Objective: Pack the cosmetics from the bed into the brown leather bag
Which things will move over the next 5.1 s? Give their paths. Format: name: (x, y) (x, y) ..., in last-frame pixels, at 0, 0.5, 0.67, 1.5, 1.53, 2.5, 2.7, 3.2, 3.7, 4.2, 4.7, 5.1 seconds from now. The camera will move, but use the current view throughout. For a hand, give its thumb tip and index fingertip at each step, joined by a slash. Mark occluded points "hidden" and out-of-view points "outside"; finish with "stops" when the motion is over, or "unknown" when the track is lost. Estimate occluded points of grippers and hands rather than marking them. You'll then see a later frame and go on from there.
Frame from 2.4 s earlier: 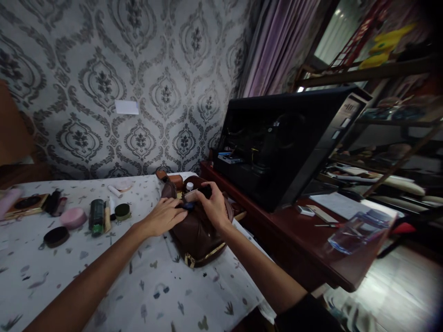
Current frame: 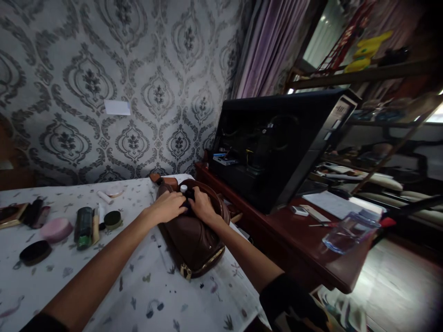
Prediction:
brown leather bag: (194, 232) (194, 233) (194, 234) (196, 233) (195, 233) (195, 223) stops
left hand: (186, 206)/(183, 206) (179, 193)/(185, 189) (179, 194)/(185, 188) (179, 202)/(184, 200) (180, 203)/(183, 201) (181, 216)/(184, 207) (169, 231)/(173, 210) (108, 244)/(112, 225) (100, 226)/(104, 221) (114, 201)/(118, 194) (114, 208)/(112, 203) (118, 202)/(114, 208)
right hand: (191, 200)/(191, 192) (186, 206)/(188, 205) (184, 204)/(188, 206) (192, 205)/(191, 210) (192, 207)/(190, 213) (183, 227)/(186, 217) (173, 226)/(176, 215) (117, 261)/(112, 257) (118, 251)/(109, 252) (115, 255)/(106, 256) stops

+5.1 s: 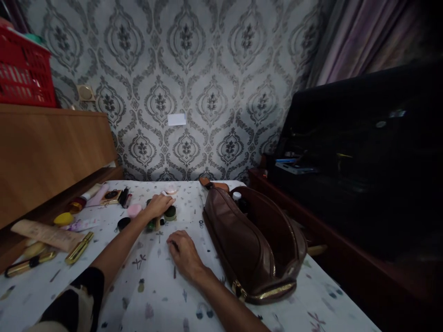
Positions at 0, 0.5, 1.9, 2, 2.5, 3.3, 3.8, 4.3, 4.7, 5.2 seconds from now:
left hand: (174, 200)/(171, 205) (178, 202)/(177, 204) (174, 189)/(171, 184) (174, 190)/(172, 185) (178, 208)/(175, 205) (157, 193)/(158, 195) (173, 215)/(170, 205) (139, 213)/(137, 201) (113, 199)/(103, 192) (92, 196)/(89, 195)

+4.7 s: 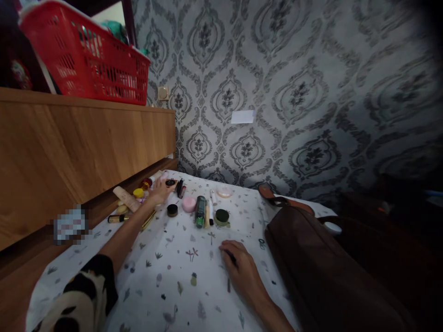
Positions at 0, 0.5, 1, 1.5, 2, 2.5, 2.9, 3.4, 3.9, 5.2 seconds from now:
red jar with gold lid: (147, 184) (147, 184) (147, 184) (147, 184) (148, 191) (161, 194) (167, 201) (170, 212) (189, 214) (209, 266)
left hand: (172, 188)/(165, 180) (157, 181)/(155, 180) unknown

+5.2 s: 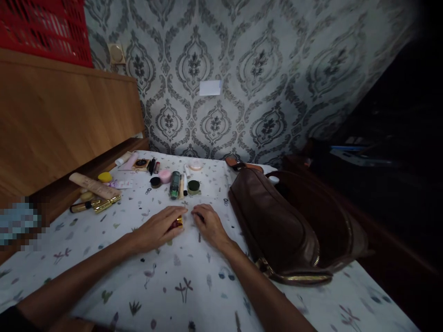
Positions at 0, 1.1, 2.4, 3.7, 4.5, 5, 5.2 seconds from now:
red jar with gold lid: (176, 222) (200, 234) hidden (220, 255) (224, 255) (243, 258) (250, 256)
brown leather bag: (291, 226) (291, 226) (291, 226) (301, 233) stops
left hand: (182, 228)/(187, 211) (197, 241)/(198, 212) (256, 241)/(272, 212) (291, 231)/(296, 219) (282, 222)/(286, 218) (279, 222)/(291, 217) (281, 222)/(286, 219)

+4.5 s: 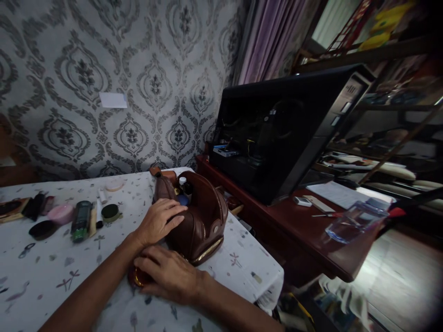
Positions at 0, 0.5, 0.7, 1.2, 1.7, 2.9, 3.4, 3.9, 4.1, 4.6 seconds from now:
red jar with gold lid: (141, 275) (154, 268) (159, 261) (178, 225) (174, 217) (191, 207) (190, 214) stops
brown leather bag: (192, 218) (192, 217) (193, 217) (195, 209) (195, 209) (192, 222) stops
left hand: (183, 215)/(188, 209) (182, 216)/(191, 207) (182, 215)/(189, 210) (175, 224)/(181, 220) (176, 226)/(175, 211) (182, 213)/(185, 206) (182, 212)/(181, 210) (181, 211)/(185, 202) stops
right hand: (137, 296)/(133, 265) (150, 279)/(144, 261) (155, 271)/(147, 256) (171, 237)/(174, 212) (167, 226)/(167, 205) (188, 216)/(190, 206) (192, 221)/(190, 214) stops

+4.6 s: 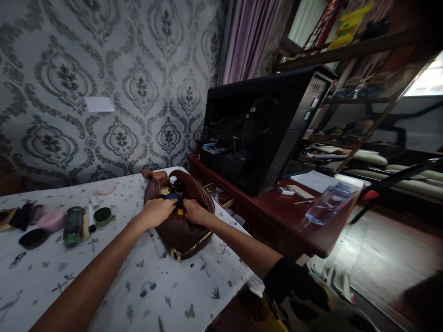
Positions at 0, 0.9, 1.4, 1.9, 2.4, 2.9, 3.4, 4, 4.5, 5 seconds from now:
brown leather bag: (183, 219) (182, 217) (182, 217) (182, 217) (182, 217) (177, 209) stops
left hand: (173, 206)/(176, 202) (172, 203)/(172, 206) (173, 204)/(171, 209) (175, 204)/(172, 211) (181, 215)/(180, 218) (176, 220)/(179, 205) (135, 232)/(137, 212) outside outside outside
right hand: (184, 216)/(181, 211) (181, 217)/(184, 220) (191, 230)/(187, 228) (194, 234)/(186, 226) (194, 237)/(188, 232) (193, 237)/(189, 226) (181, 227)/(187, 222) (125, 271)/(116, 273) (123, 267)/(114, 274) (125, 266)/(114, 274)

